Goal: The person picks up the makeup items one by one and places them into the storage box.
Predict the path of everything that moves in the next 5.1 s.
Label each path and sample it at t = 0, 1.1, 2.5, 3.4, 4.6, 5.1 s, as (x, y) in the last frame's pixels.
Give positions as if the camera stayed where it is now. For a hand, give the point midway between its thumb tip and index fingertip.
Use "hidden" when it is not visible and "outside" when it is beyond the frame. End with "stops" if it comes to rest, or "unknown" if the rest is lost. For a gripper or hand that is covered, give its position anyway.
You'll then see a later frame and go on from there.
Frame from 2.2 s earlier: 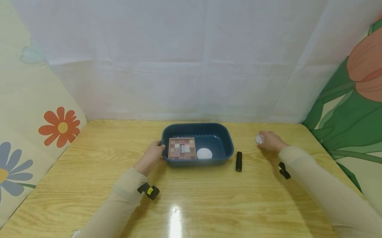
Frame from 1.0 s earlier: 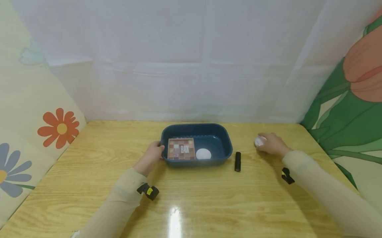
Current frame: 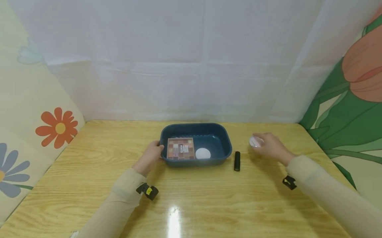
round white powder compact: (255, 141) (241, 142) (215, 138) (206, 137) (201, 139) (200, 141)
right hand: (256, 142) (242, 141) (216, 138) (207, 136) (199, 137) (198, 137)

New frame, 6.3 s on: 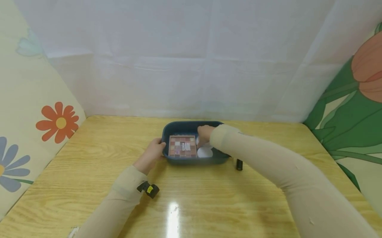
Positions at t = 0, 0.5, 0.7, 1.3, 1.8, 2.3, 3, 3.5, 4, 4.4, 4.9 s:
right hand: (200, 141) (204, 137) (206, 134) (221, 129) (232, 132) (238, 136) (247, 146) (246, 152) (243, 157) (242, 158) (244, 160)

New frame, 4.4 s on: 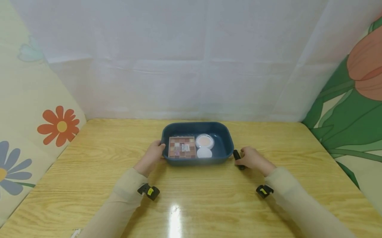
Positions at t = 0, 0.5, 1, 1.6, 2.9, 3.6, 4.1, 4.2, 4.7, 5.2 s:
black lipstick tube: (239, 159) (242, 159) (244, 154) (242, 152) (235, 145) (229, 141) (226, 138) (225, 138) (221, 135) (220, 137)
right hand: (241, 158) (243, 160) (248, 153) (244, 147) (236, 142) (228, 139) (224, 135) (223, 134) (219, 132) (219, 136)

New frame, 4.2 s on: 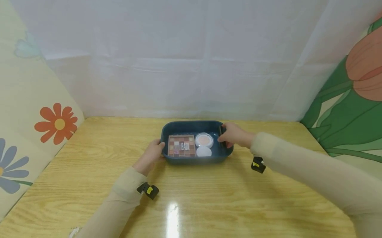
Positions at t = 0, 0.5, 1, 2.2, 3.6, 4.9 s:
black lipstick tube: (224, 137) (221, 134) (219, 136) (218, 142) stops
right hand: (223, 133) (219, 131) (219, 135) (218, 139) (230, 125) (235, 140)

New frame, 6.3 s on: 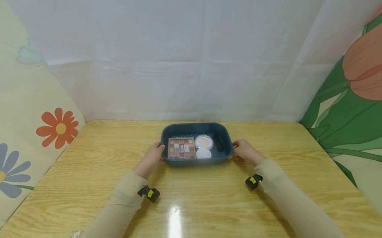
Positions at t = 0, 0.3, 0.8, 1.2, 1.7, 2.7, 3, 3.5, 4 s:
pale pink makeup tube: hidden hidden hidden (236, 150) (240, 149) (244, 147) (243, 146) (242, 143) (235, 141)
right hand: (235, 151) (233, 153) (235, 154) (238, 153) (240, 153) (246, 151) (245, 149) (244, 147) (237, 146)

